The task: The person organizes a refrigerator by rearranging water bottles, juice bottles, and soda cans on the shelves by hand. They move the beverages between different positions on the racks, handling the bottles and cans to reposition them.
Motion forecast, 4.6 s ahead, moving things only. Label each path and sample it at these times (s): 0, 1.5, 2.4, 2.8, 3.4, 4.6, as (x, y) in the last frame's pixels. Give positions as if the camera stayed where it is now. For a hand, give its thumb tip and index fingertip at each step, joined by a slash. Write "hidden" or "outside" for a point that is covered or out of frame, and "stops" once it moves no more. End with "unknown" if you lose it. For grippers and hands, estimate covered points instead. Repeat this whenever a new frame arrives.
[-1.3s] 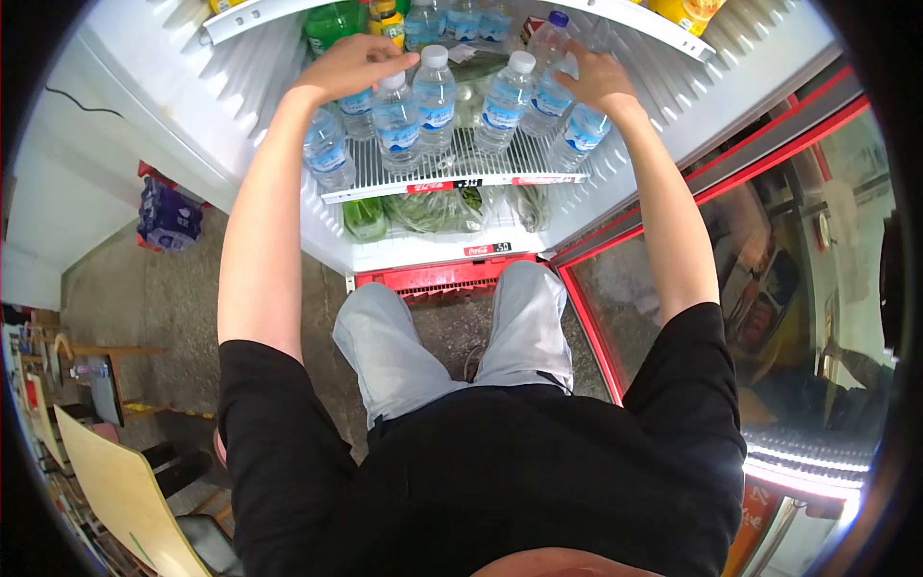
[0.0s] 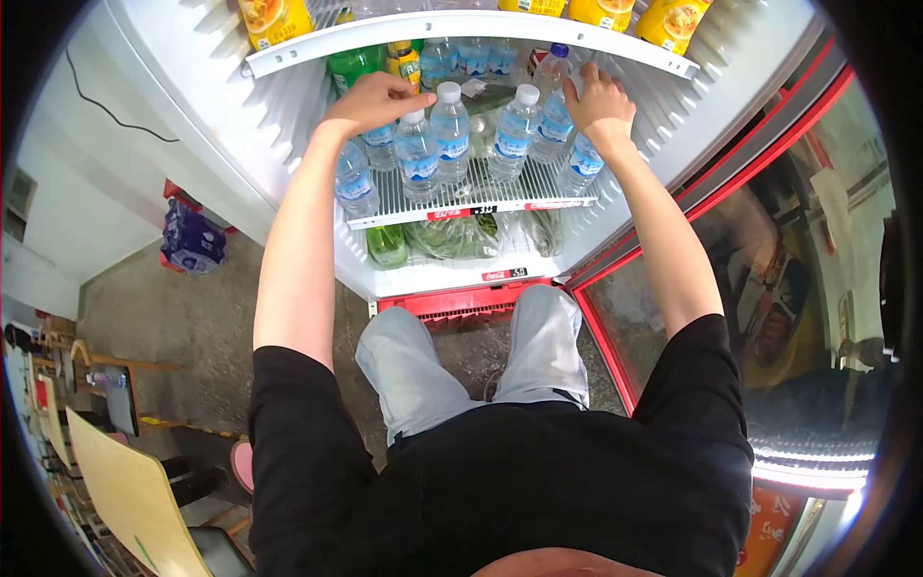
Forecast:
small water bottle with blue label: (379, 141) (380, 132) (370, 131) (369, 138) (369, 133) (391, 160)
small water bottle with blue label: (417, 156) (455, 155) (449, 138) stops
small water bottle with blue label: (450, 134) (480, 130) (471, 161) (476, 149) (477, 150) (489, 148)
left hand: (432, 102)/(403, 113) (395, 77)/(384, 85) (387, 90)/(369, 66) (383, 98)/(364, 75) (386, 98)/(372, 81) (396, 128)/(379, 110)
right hand: (566, 78)/(586, 72) (445, 115)/(447, 89) (469, 118)/(476, 91) (476, 105)/(482, 91) (436, 80)/(447, 63) (430, 110)/(446, 90)

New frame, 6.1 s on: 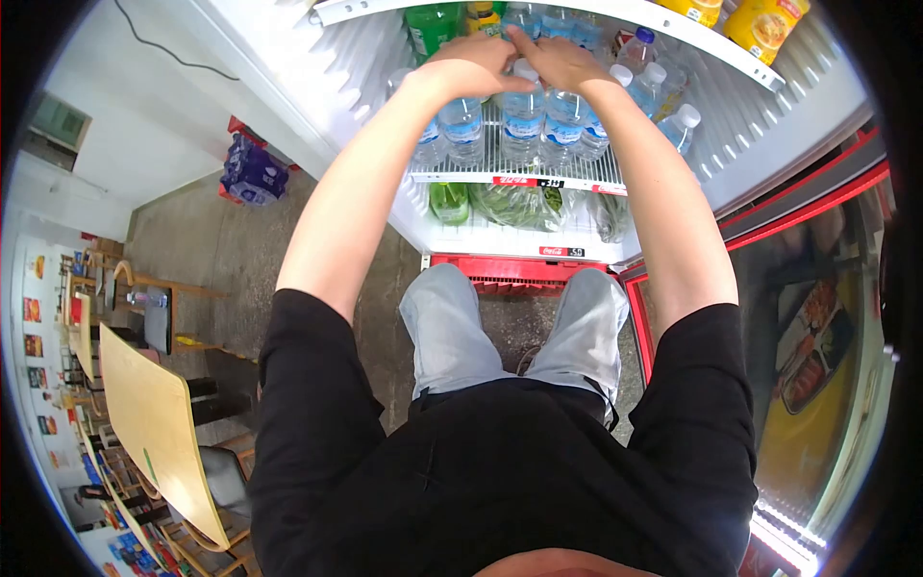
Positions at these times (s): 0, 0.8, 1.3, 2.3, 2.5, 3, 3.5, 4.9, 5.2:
small water bottle with blue label: (423, 137) (423, 137) (418, 123) (404, 113) stops
small water bottle with blue label: (521, 115) (517, 122) (521, 123) (521, 123) (521, 123) (521, 123) (512, 125) (499, 123) (498, 125)
left hand: (530, 90)/(504, 68) (529, 90)/(504, 78) (428, 81)/(419, 74) (476, 86)/(466, 72) (466, 91)/(460, 77) (517, 104)/(502, 71) (526, 98)/(517, 71) (538, 82)/(510, 82) (535, 80)/(510, 82)
right hand: (502, 34)/(534, 75) (503, 38)/(533, 76) (498, 40)/(542, 84) (495, 46)/(528, 81) (495, 45)/(526, 81) (498, 43)/(536, 85) (504, 37)/(537, 77) (535, 65)/(560, 68) (540, 78)/(562, 76)

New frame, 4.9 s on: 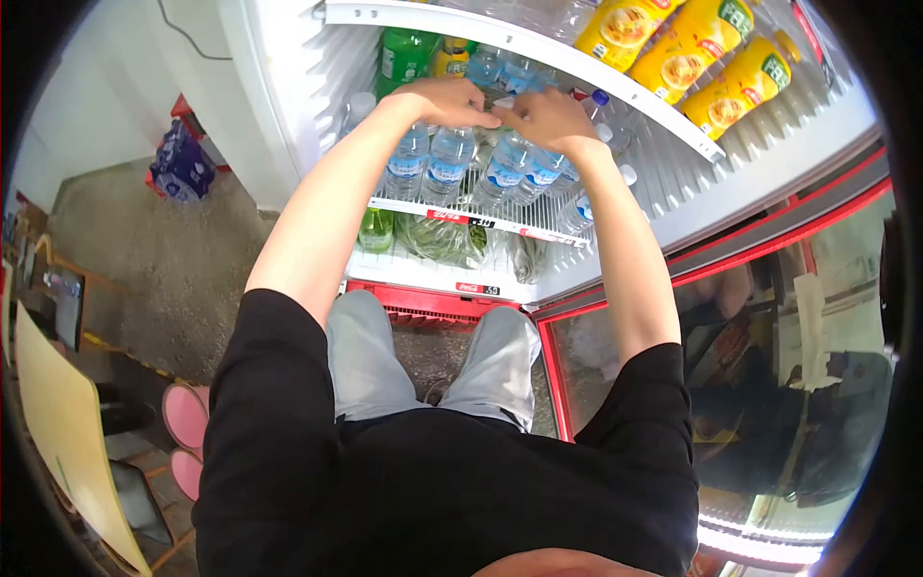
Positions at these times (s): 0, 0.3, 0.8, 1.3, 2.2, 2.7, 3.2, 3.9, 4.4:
small water bottle with blue label: (580, 157) (580, 157) (580, 157) (580, 157) (580, 157) (580, 157) (579, 161) (575, 170) (572, 178)
left hand: (497, 127)/(467, 121) (494, 124)/(468, 121) (480, 119)/(471, 114) stops
right hand: (498, 110)/(518, 117) (498, 123)/(517, 124) (491, 124)/(497, 122) (545, 102)/(543, 110) (522, 117)/(518, 121) (541, 101)/(541, 113) (592, 126)/(597, 116) (579, 139)/(592, 125) (576, 152)/(587, 135)

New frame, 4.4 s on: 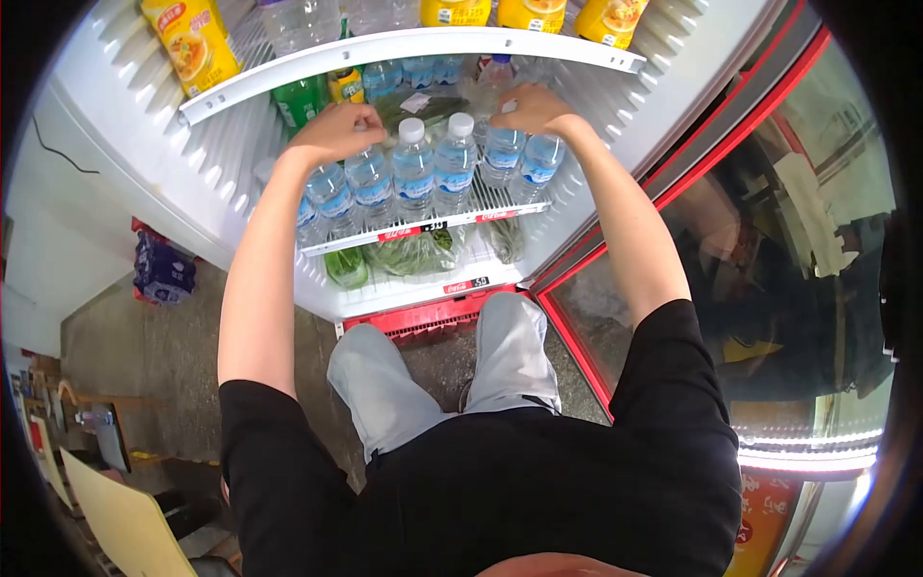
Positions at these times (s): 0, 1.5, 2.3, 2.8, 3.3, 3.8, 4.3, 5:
right hand: (493, 122)/(502, 99) (476, 94)/(498, 120) (517, 109)/(529, 115) (520, 118)/(528, 130) (529, 124)/(533, 132) (524, 117)/(530, 129) (523, 123)/(525, 136) (514, 122)/(521, 123)

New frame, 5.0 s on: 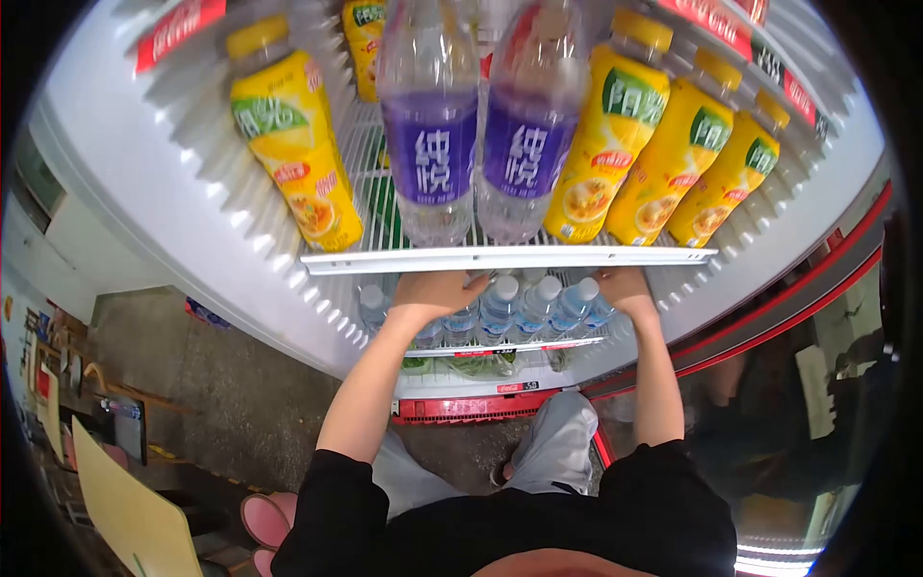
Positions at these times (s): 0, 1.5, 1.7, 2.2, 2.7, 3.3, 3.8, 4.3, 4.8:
yellow juice bottle: (674, 156) (674, 156) (672, 162) (629, 219) (636, 234) hidden hidden hidden hidden
yellow juice bottle: (728, 175) (728, 175) (728, 175) (728, 175) (728, 175) (728, 175) (728, 175) (728, 184) (683, 160)
large water bottle with purple label: (431, 137) (431, 137) (428, 167) (407, 211) hidden hidden hidden hidden hidden
left hand: (483, 278)/(469, 273) (444, 233)/(370, 144) (474, 194)/(395, 147) (452, 210)/(434, 204) (451, 222)/(449, 217) (451, 212)/(437, 210) (475, 194)/(457, 174) (522, 221)/(478, 160) (530, 227)/(490, 176)
right hand: (591, 272)/(596, 269) (664, 224)/(705, 196) (632, 188)/(662, 177) (600, 220)/(599, 212) (599, 223)/(599, 201) (621, 198)/(628, 175) (553, 174)/(556, 166) (691, 222)/(736, 208) (658, 184)/(659, 173)

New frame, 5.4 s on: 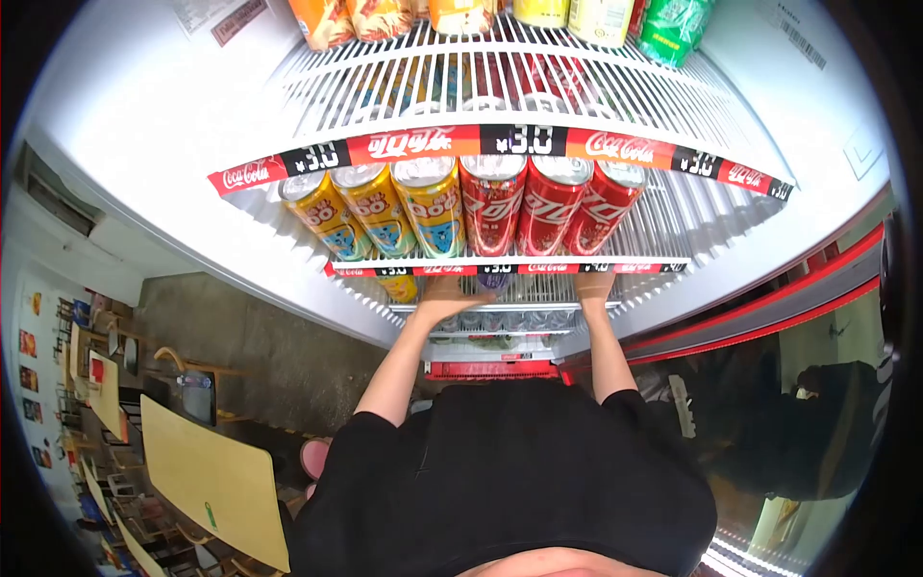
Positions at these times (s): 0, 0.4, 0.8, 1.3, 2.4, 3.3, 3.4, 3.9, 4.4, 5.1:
yellow juice bottle: (398, 287) (398, 287) (398, 287) (398, 287) (398, 287) (431, 278) (446, 278) (488, 274) (505, 275) (505, 276)
left hand: (492, 302)/(470, 264) (505, 290)/(483, 253) (495, 291)/(479, 272) (484, 279)/(473, 258) (436, 320)/(405, 302) (450, 289)/(422, 274) (464, 294)/(438, 279) (475, 303)/(463, 276) (477, 265)/(462, 242) (443, 280)/(406, 256)
right hand: (577, 258)/(584, 249) (552, 261)/(562, 249) (539, 263)/(560, 249) (544, 276)/(574, 268) (580, 268)/(611, 262) (578, 277)/(580, 280) (565, 279)/(568, 281) (472, 292)/(490, 263) (490, 293)/(512, 260) (492, 299)/(514, 260)

